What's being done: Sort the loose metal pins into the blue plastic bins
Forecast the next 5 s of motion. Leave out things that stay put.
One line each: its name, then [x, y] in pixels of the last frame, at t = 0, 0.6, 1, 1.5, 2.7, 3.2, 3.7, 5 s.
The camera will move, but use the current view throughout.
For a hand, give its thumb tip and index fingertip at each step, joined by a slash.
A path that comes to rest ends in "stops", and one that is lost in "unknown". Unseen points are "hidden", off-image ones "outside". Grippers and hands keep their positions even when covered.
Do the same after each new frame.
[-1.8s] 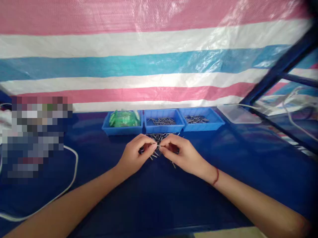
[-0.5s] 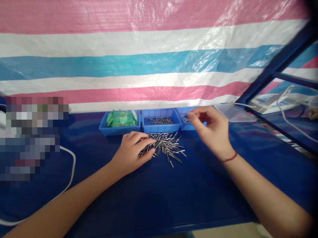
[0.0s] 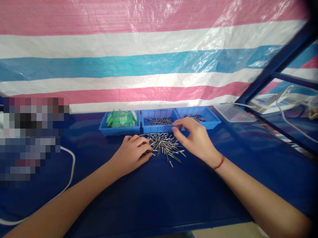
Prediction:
metal pin: hidden [156, 149] [155, 146] [155, 146] [191, 110] hidden hidden hidden
metal pin: hidden hidden hidden hidden hidden [153, 152] [155, 150] [155, 144]
left hand: [152, 154]/[152, 152] [155, 150]/[155, 148] [152, 146]/[152, 146] [152, 147]/[154, 146] [153, 156]/[146, 149] [149, 152]/[146, 152] [153, 152]/[152, 151] [150, 145]/[152, 146]
right hand: [176, 129]/[173, 127] [158, 151]/[157, 154] [158, 150]/[157, 153] [158, 150]/[157, 153] [194, 112]/[193, 111] [175, 130]/[170, 124] [159, 152]/[157, 152] [159, 148]/[156, 149]

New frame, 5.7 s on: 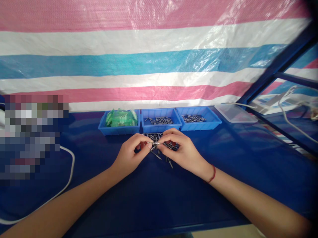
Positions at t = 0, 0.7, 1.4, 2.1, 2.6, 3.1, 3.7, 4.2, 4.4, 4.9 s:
metal pin: [157, 143] [192, 112] hidden hidden hidden hidden hidden hidden hidden hidden
metal pin: hidden [158, 157] [156, 155] [154, 145] [154, 147] [154, 146] [155, 145] [161, 136] [191, 111] hidden
left hand: [150, 145]/[151, 145] [152, 152]/[151, 148] [152, 154]/[154, 150] [150, 145]/[151, 141] [151, 146]/[151, 149] [151, 146]/[152, 148] [150, 146]/[151, 146] [151, 149]/[151, 145] [150, 152]/[145, 149] [148, 149]/[144, 152]
right hand: [161, 146]/[158, 145] [195, 112]/[192, 114] [159, 157]/[162, 156] [159, 147]/[158, 151] [157, 151]/[154, 151] [157, 151]/[155, 153] [160, 148]/[159, 150] [168, 139]/[165, 140] [194, 114]/[191, 113] [174, 131]/[171, 129]

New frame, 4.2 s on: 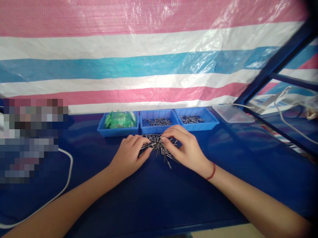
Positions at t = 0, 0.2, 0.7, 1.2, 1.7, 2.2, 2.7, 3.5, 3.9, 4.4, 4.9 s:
metal pin: [160, 138] [189, 112] hidden hidden hidden hidden hidden hidden hidden hidden hidden
metal pin: hidden hidden hidden [155, 143] [155, 146] [155, 144] [165, 128] hidden hidden hidden hidden
left hand: [150, 150]/[150, 146] [148, 153]/[144, 150] [147, 150]/[143, 153] [151, 147]/[150, 151] [154, 151]/[156, 152] [151, 147]/[151, 148] [147, 145]/[148, 142] [143, 152]/[140, 154] [149, 148]/[150, 151] [154, 152]/[154, 155] [151, 150]/[151, 151]
right hand: [166, 140]/[163, 141] [192, 115]/[189, 114] [172, 132]/[169, 130] [158, 143]/[160, 147] [157, 146]/[158, 149] [158, 146]/[157, 148] [170, 132]/[168, 134] [174, 129]/[173, 131] [156, 148]/[156, 148] [157, 147]/[158, 150] [158, 146]/[158, 149]

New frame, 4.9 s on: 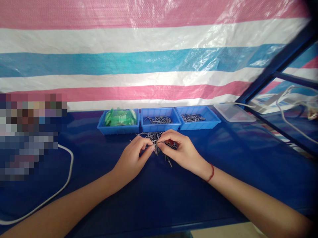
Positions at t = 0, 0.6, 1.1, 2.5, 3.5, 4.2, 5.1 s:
metal pin: [156, 143] [163, 129] hidden hidden hidden hidden hidden
metal pin: hidden hidden hidden hidden [163, 185] [157, 152] [154, 152]
left hand: [152, 148]/[152, 149] [149, 144]/[148, 142] [140, 147]/[138, 145] [160, 158]/[159, 143] [157, 160]/[157, 141] [152, 150]/[153, 146] [153, 149]/[153, 150]
right hand: [160, 145]/[159, 147] [169, 133]/[167, 136] [188, 114]/[188, 114] [169, 143]/[158, 139] [171, 190]/[168, 192] [164, 156]/[159, 157] [155, 155]/[156, 165]

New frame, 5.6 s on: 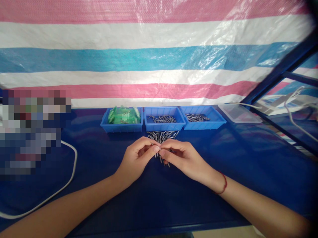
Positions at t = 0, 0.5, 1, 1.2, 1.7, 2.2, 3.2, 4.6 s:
metal pin: [160, 147] [161, 144] [175, 126] [199, 108] hidden hidden hidden hidden
metal pin: hidden hidden hidden hidden hidden hidden [152, 142] [162, 144]
left hand: [157, 148]/[159, 149] [157, 146]/[159, 145] [155, 146]/[156, 141] [146, 141]/[151, 140] [148, 153]/[144, 154] [149, 152]/[145, 153] [150, 144]/[150, 145] [158, 149]/[158, 148]
right hand: [160, 153]/[160, 159] [163, 148]/[161, 149] [182, 126]/[182, 130] [204, 109]/[203, 109] [184, 126]/[180, 127] [170, 143]/[168, 146] [166, 144]/[164, 147] [167, 146]/[164, 148]

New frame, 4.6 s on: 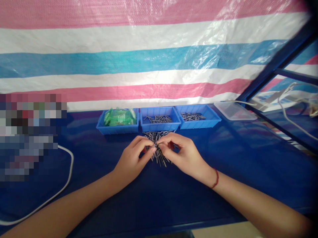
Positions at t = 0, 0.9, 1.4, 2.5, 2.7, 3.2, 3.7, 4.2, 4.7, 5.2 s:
metal pin: hidden hidden [147, 145] [155, 147] [155, 146] [155, 145] [190, 109] hidden hidden hidden
left hand: [153, 150]/[153, 149] [143, 148]/[144, 143] [146, 145]/[144, 149] [154, 151]/[154, 153] [153, 150]/[153, 152] [151, 148]/[152, 147] [145, 143]/[148, 141] [144, 148]/[142, 149] [150, 146]/[150, 149] [153, 151]/[152, 153]
right hand: [161, 147]/[159, 148] [188, 115]/[190, 112] [170, 133]/[169, 130] [158, 146]/[159, 148] [158, 146]/[159, 148] [158, 148]/[157, 151] [192, 113]/[192, 114] [179, 123]/[177, 122] [158, 145]/[160, 148] [159, 146]/[160, 150]

